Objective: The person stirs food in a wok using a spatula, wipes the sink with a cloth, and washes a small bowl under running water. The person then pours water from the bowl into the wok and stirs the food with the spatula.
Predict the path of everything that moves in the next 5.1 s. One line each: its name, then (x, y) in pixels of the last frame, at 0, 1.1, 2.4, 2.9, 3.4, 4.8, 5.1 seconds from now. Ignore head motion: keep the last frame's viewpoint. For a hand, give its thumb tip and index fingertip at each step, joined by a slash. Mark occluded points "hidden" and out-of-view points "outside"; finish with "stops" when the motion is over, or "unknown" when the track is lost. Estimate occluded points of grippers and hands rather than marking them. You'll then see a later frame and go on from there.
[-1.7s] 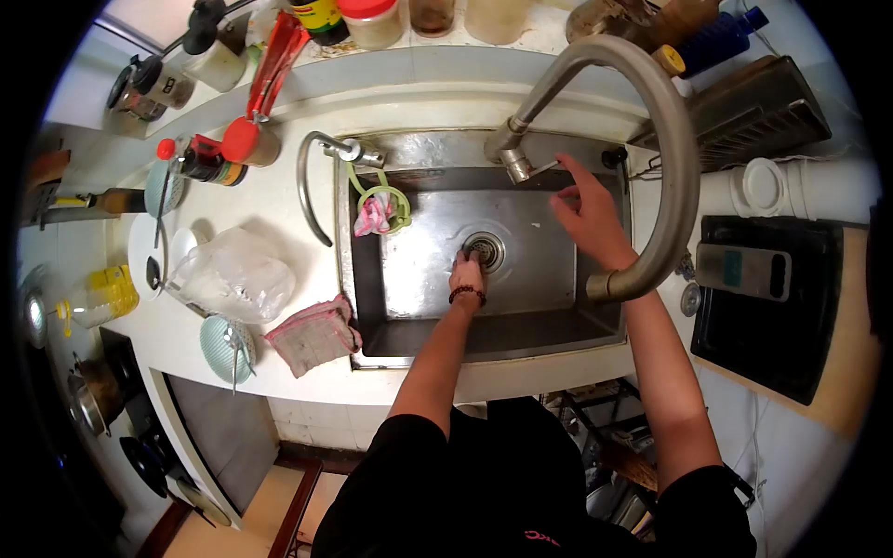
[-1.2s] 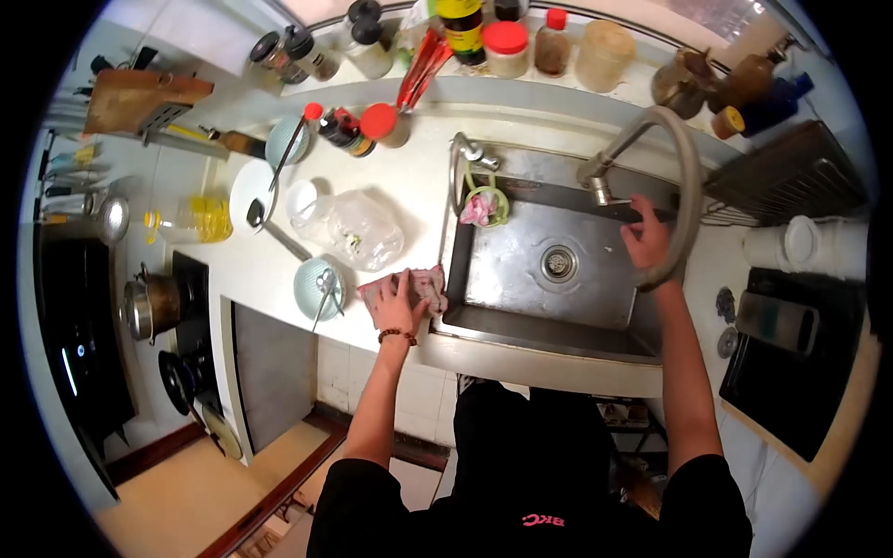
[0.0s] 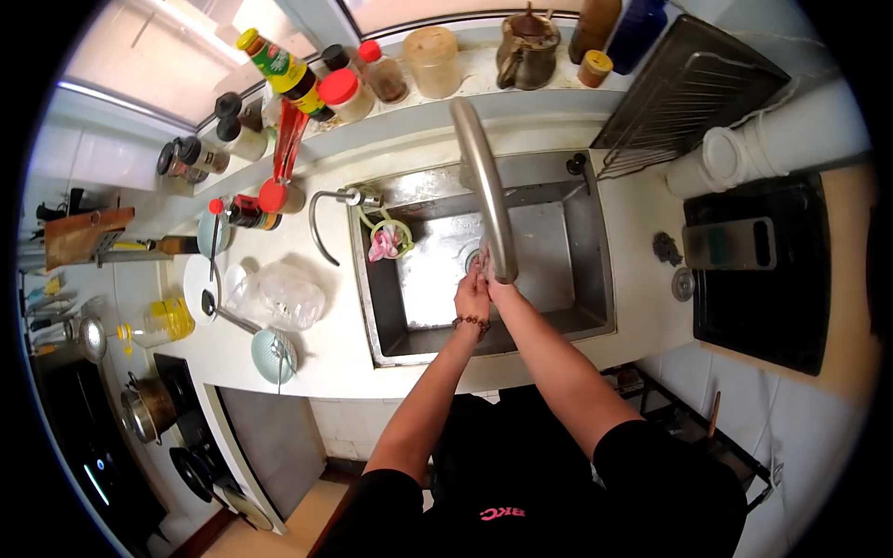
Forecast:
pink-edged grey dishcloth: (487, 269) (509, 260) (505, 286) (485, 306) (478, 310) hidden (488, 317)
left hand: (480, 276)/(477, 262) (512, 249)/(505, 248) (494, 255)/(502, 257) (470, 300)/(445, 284) (470, 272)/(473, 264) (486, 294)/(483, 290) (503, 318)/(502, 319)
right hand: (487, 237)/(477, 250) (537, 231)/(535, 228) (507, 258)/(496, 258) (514, 248)/(506, 250) (486, 284)/(483, 272) (482, 304)/(478, 292) (500, 301)/(490, 285)

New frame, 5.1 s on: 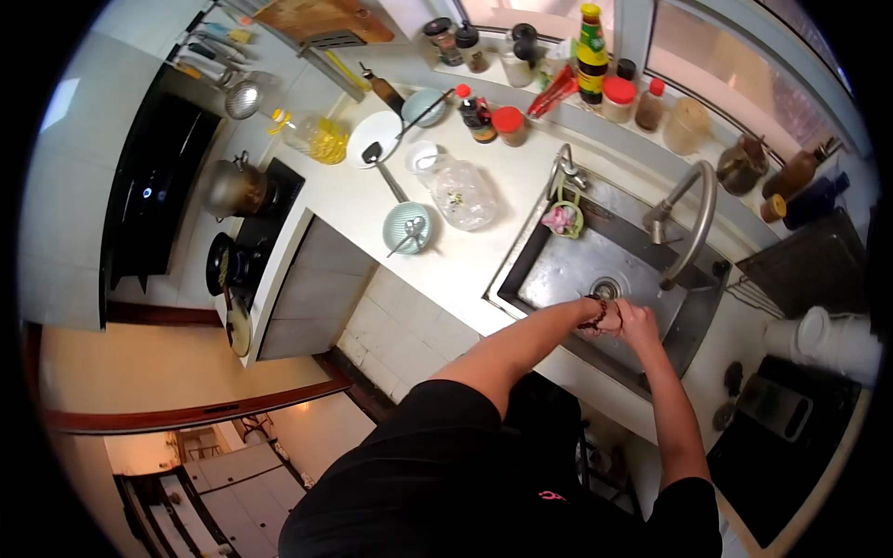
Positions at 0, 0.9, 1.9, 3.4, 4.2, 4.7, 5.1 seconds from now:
pink-edged grey dishcloth: (614, 315) (613, 314) (429, 292) hidden hidden hidden hidden
metal spatula: (384, 170) (384, 170) (384, 170) (367, 154) (200, 258) (207, 264) (206, 264)
left hand: (611, 330)/(609, 331) (608, 312)/(608, 311) (430, 283)/(429, 289) (318, 373)/(326, 381) (256, 348)/(263, 349) (262, 364)/(268, 365) (265, 373)/(269, 375)
right hand: (619, 317)/(622, 300) (609, 314)/(616, 305) (495, 275)/(510, 265) (391, 170)/(394, 163) (202, 244)/(200, 247) (205, 249)/(206, 251) (204, 257)/(205, 257)

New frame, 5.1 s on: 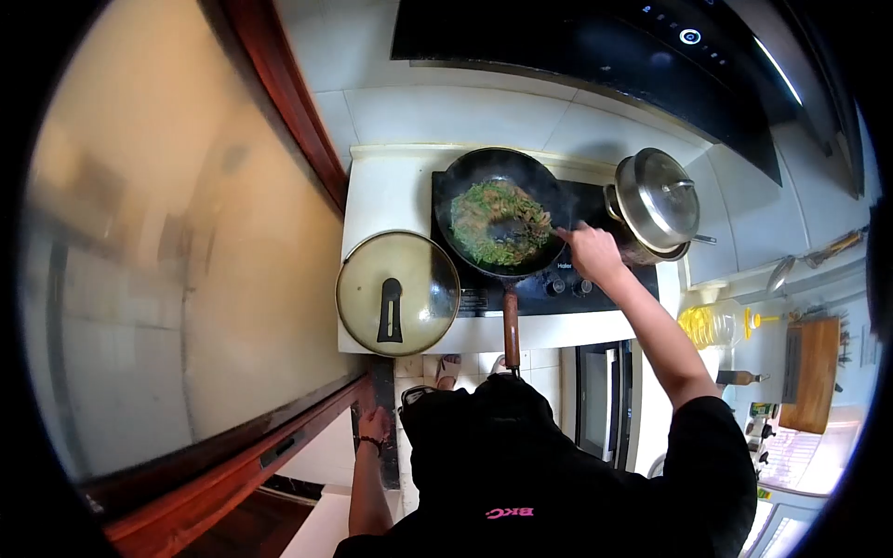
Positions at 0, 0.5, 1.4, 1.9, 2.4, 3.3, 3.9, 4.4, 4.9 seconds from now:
metal spatula: (544, 229) (553, 227) (554, 244) (549, 213) (539, 218) (534, 220) (541, 228) (603, 273) (733, 406)
left hand: (379, 401)/(381, 407) (374, 416)/(378, 422) (377, 436)/(383, 440) (369, 432)/(377, 438) (371, 434)/(379, 440) (371, 432)/(376, 439) (373, 431)/(380, 439) (380, 424)/(384, 433) (404, 421)/(402, 430)
right hand: (577, 242)/(564, 231) (602, 240)/(588, 232) (600, 254)/(589, 243) (584, 237)/(577, 228) (564, 245)/(563, 238) (554, 249)/(549, 248) (561, 260)/(555, 258) (664, 309)/(655, 301) (806, 397)/(797, 384)

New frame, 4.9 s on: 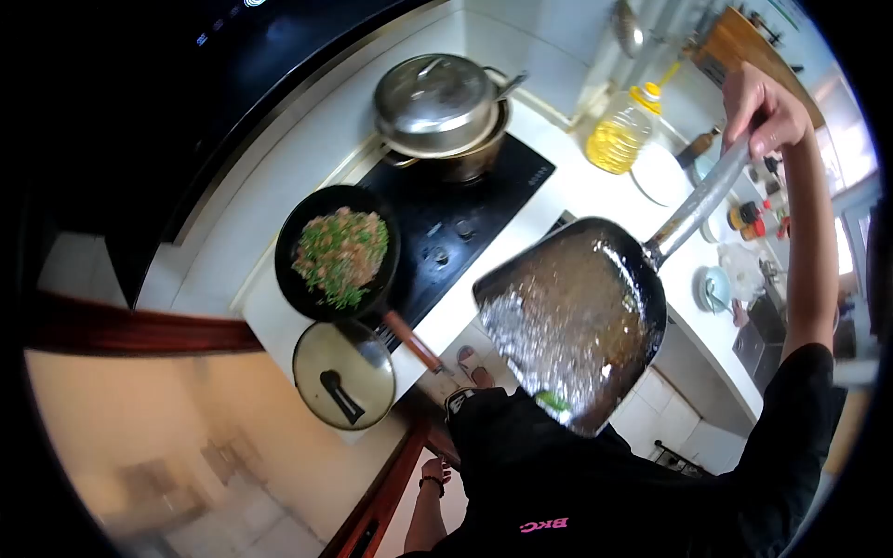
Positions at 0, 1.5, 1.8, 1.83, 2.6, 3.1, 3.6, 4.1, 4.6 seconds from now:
metal spatula: (649, 258) (835, 340) (840, 343) (841, 341) (690, 184) (479, 250) (345, 252) (322, 260) (333, 242)
left hand: (441, 452)/(447, 457) (507, 456)/(509, 462) (505, 454)/(510, 458) (505, 452)/(510, 456) (507, 450)/(515, 455) (457, 446)/(464, 446) (406, 368)/(414, 366) (411, 346)/(419, 346) (408, 341)/(418, 346)

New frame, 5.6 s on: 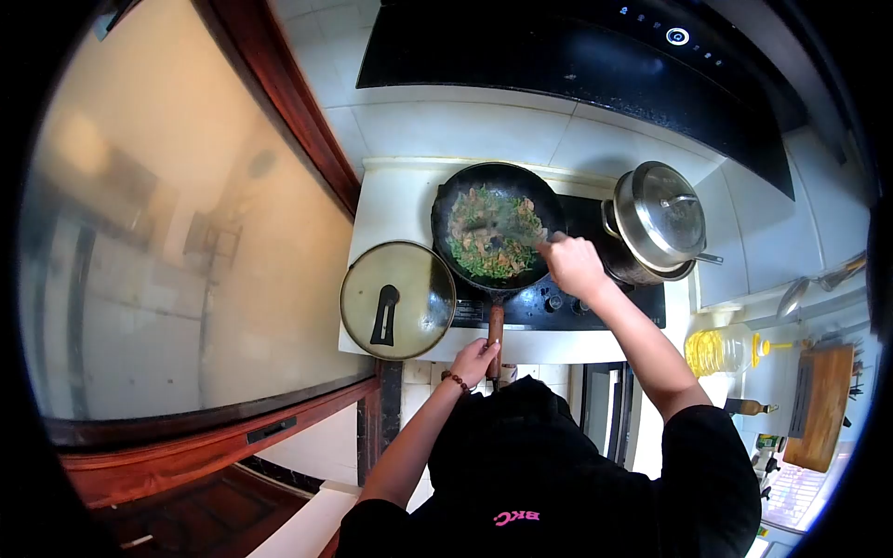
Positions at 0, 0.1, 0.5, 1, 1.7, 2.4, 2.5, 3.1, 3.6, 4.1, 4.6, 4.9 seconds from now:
metal spatula: (516, 239) (504, 250) (536, 265) (509, 235) (504, 244) (545, 275) (529, 285) (476, 281) (469, 272) (482, 259) (475, 251) (483, 278)
black wok with wooden handle: (497, 227) (498, 227) (497, 227) (498, 229) (494, 230) (491, 229) (493, 228) (502, 225) (517, 216) (515, 206) (510, 203) (519, 225)
left hand: (497, 341)/(493, 347) (496, 341)/(493, 350) (498, 341)/(493, 345) (496, 341)/(495, 346) (495, 348)/(493, 347) (495, 345)/(490, 339) (498, 336)/(490, 331) (452, 306)/(444, 298) (428, 313)/(429, 305) (447, 291)/(448, 285) (440, 296)/(446, 279) (445, 316)/(447, 297)
right hand: (556, 255)/(542, 242) (555, 269)/(537, 255) (588, 283)/(572, 272) (551, 260)/(535, 245) (543, 274)/(538, 264) (580, 304)/(573, 291) (547, 324)/(545, 306) (487, 321)/(483, 327) (512, 328)/(520, 340) (508, 312)/(525, 325) (511, 311)/(525, 324) (516, 336)/(524, 336)

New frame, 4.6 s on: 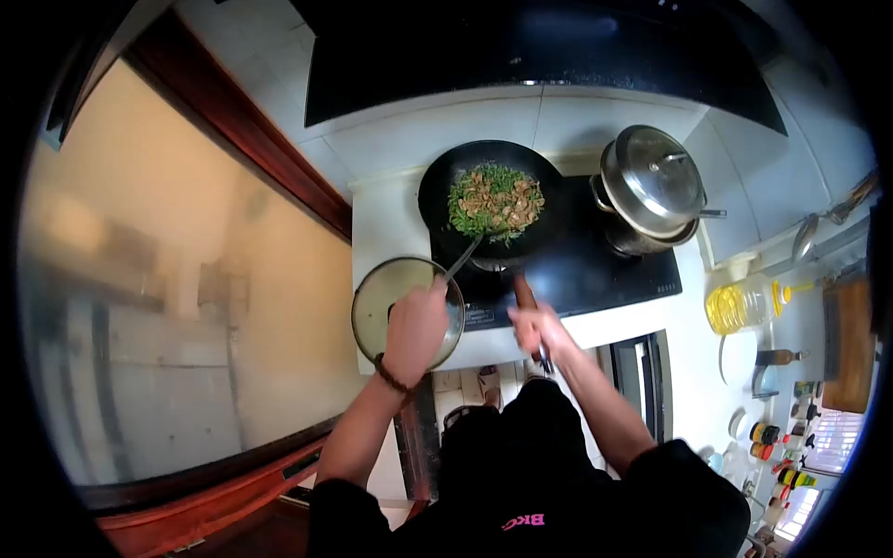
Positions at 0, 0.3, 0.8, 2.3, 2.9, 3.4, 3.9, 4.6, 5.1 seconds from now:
metal spatula: (463, 258) (475, 283) (482, 287) (491, 286) (509, 284) (514, 284) (508, 235) (538, 227) (536, 247)
black wok with wooden handle: (491, 201) (504, 222) (503, 224) (498, 219) (492, 223) stops
left hand: (436, 309)/(440, 291) (444, 329)/(444, 309) (455, 331)/(457, 311) (489, 328)/(486, 332) (527, 329)/(529, 332) (545, 337)/(544, 326) (536, 335)/(536, 328) (479, 357)/(482, 353) (415, 403)/(418, 403)
right hand: (512, 311)/(529, 320) (520, 335)/(529, 333) (528, 336)/(536, 333) (519, 326)/(525, 326) (544, 317)/(550, 314) (536, 322)/(541, 285) (555, 262)/(531, 236) (578, 255)/(569, 243) (564, 275)/(559, 273)

